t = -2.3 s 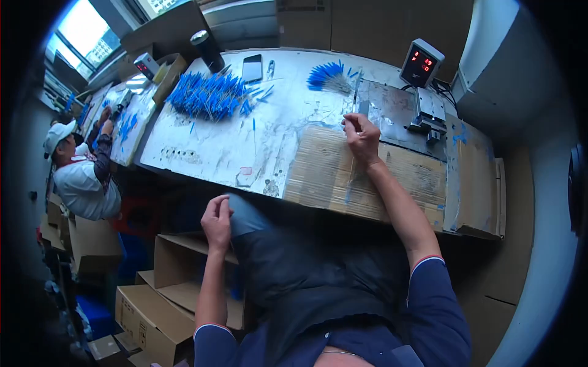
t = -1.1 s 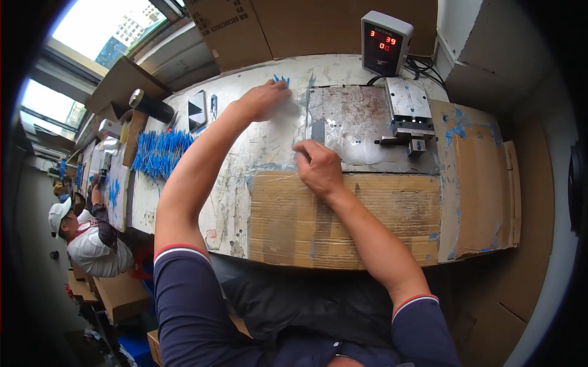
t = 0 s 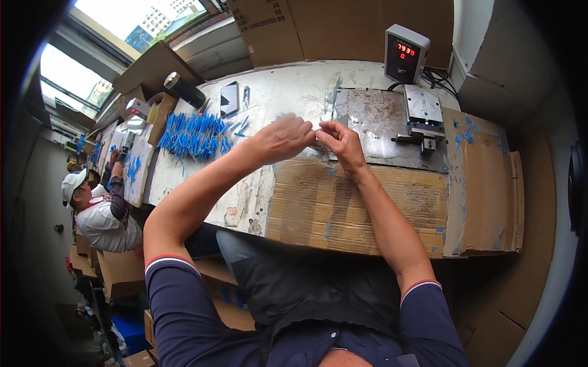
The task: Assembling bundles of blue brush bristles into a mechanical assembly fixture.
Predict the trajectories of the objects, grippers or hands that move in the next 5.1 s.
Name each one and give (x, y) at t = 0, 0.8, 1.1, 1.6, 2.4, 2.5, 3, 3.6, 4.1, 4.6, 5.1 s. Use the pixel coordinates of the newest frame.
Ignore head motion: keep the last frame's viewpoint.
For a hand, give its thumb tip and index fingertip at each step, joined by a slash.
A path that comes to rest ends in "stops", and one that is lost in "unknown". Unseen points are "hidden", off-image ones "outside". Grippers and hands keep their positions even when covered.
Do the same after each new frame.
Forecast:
large bundle of blue-tipped bristle pins: hidden (311, 151) hidden hidden (324, 152) (327, 150) (329, 164) (345, 169) (349, 174) (344, 181) (357, 180)
left hand: (303, 139)/(303, 137) (324, 149)/(320, 141) (337, 164)/(342, 145) (334, 161)/(342, 148) (313, 152)/(317, 151) (314, 152)/(317, 149) (350, 172)/(341, 145) (341, 177)/(339, 165) (345, 176)/(340, 167) (342, 180)/(331, 166) (349, 180)/(346, 169)
right hand: (324, 130)/(322, 129) (307, 173)/(307, 164) (314, 166)/(315, 149) (315, 160)/(316, 143) (319, 165)/(315, 154) (320, 162)/(318, 152) (337, 171)/(337, 146) (357, 168)/(349, 160) (357, 172)/(345, 165) (346, 180)/(337, 172) (365, 180)/(357, 174)

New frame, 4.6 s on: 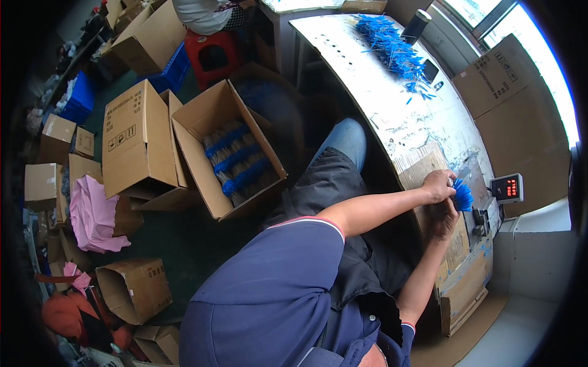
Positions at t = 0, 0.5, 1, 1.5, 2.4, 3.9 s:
large bundle of blue-tipped bristle pins: (460, 195) (466, 204) (475, 233) (479, 247) (479, 245) (475, 234)
left hand: (452, 193)/(453, 180) (459, 198)/(459, 192) (471, 221)/(471, 219) (483, 195)/(479, 196) (481, 204)/(480, 201) (478, 218)/(477, 217)
right hand: (450, 195)/(448, 186) (454, 207)/(452, 200) (461, 229)/(464, 223) (471, 238)/(472, 242) (473, 234)/(471, 237) (468, 227)/(471, 228)

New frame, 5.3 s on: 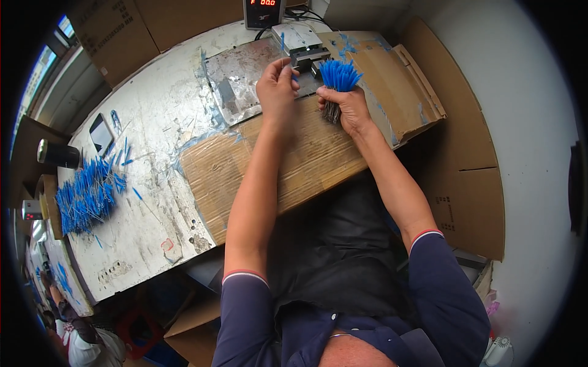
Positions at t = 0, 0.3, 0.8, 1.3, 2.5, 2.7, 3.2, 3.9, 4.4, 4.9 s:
large bundle of blue-tipped bristle pins: (338, 83) (329, 82) (335, 71) (333, 69) (333, 77) (322, 81) (337, 78) (337, 68) stops
small bunch of blue-tipped bristle pins: (283, 44) (296, 49) (261, 46) (271, 50) (297, 55) (298, 48) (279, 45) (277, 50) (296, 56) (300, 64)
left hand: (284, 66)/(286, 60) (299, 71)/(302, 65) (269, 67)/(272, 62) (270, 69)/(270, 64) (286, 77)/(287, 73) (293, 67)/(294, 66) (282, 66)/(284, 65) (273, 65)/(272, 62) (287, 75)/(288, 71) (283, 81)/(284, 75)
right hand: (324, 89)/(328, 86) (316, 96)/(319, 90) (321, 84)/(325, 84) (320, 82)/(324, 83) (321, 85)/(323, 87) (310, 92)/(311, 92) (320, 88)/(322, 90) (319, 75)/(321, 76) (323, 83)/(325, 84) (320, 83)/(323, 84)

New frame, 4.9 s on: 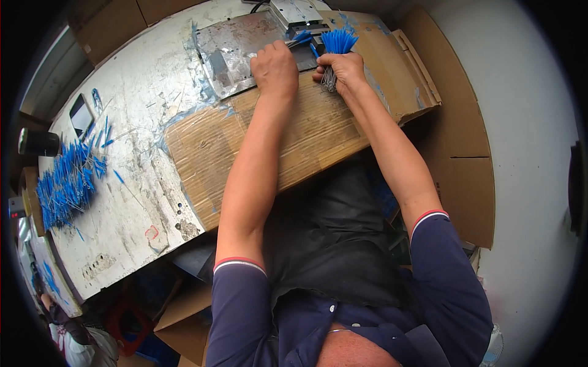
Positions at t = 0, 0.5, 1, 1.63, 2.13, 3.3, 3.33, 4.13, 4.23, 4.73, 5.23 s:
small bunch of blue-tipped bristle pins: (299, 39) (295, 26) (302, 35) (292, 28) (295, 26) (288, 24) (288, 23) (302, 33) (304, 34) (291, 26) (303, 32)
left hand: (279, 55)/(281, 50) (281, 40)/(278, 40) (288, 46)/(286, 48) (274, 48)/(274, 46) (280, 42)/(278, 41) (274, 42)/(272, 42) (275, 42)/(273, 41) (288, 46)/(285, 46) (288, 46)/(286, 47) (277, 44)/(274, 45) (288, 45)/(284, 45)

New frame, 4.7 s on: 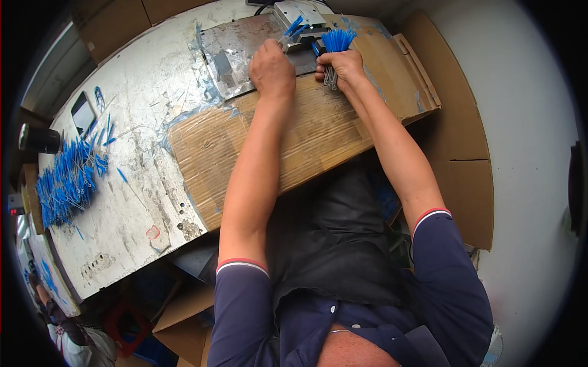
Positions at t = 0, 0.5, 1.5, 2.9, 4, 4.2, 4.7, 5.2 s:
large bundle of blue-tipped bristle pins: (336, 46) (339, 48) (337, 48) (337, 53) (323, 61) stops
small bunch of blue-tipped bristle pins: (294, 28) (305, 35) (292, 28) (296, 26) (297, 46) (295, 51) (297, 42) (303, 48)
left hand: (280, 47)/(277, 47) (291, 48)/(287, 48) (277, 49)/(276, 48) (286, 45)/(285, 44) (301, 59)/(300, 64) (301, 67)/(296, 70) (304, 58)/(304, 61) (308, 64)/(304, 67)
right hand: (318, 59)/(322, 61) (324, 55)/(324, 56) (319, 60)/(323, 61) (322, 62)/(322, 62) (308, 69)/(307, 59) (308, 73)/(306, 63) (317, 73)/(311, 60) (313, 73)/(310, 63)

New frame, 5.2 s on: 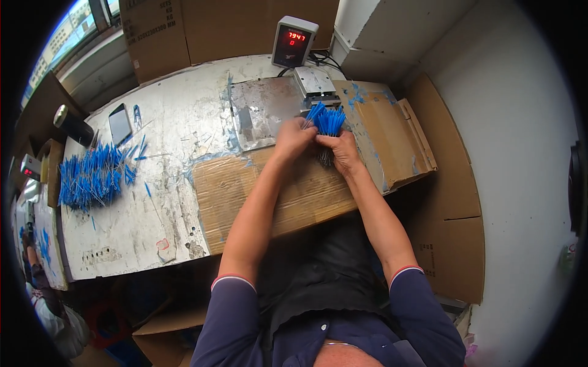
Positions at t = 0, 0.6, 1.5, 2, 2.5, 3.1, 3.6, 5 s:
large bundle of blue-tipped bristle pins: (330, 127) (342, 131) (340, 122) (344, 122) (349, 125) (341, 126) (336, 123) (335, 133)
small bunch of blue-tipped bristle pins: (314, 114) (311, 106) (287, 98) (310, 107) (316, 111) (305, 99) stops
left hand: (316, 129)/(314, 130) (314, 121)/(312, 123) (288, 110)/(290, 109) (300, 118)/(300, 114) (302, 123)/(304, 119) (307, 114)/(304, 113) (311, 115)/(310, 115) (310, 112)/(311, 111)
right hand: (319, 137)/(318, 128) (329, 134)/(331, 128) (327, 131)/(333, 129) (332, 128)/(334, 125) (339, 130)/(338, 126) (329, 134)/(331, 128) (321, 134)/(324, 125) (323, 142)/(326, 132)

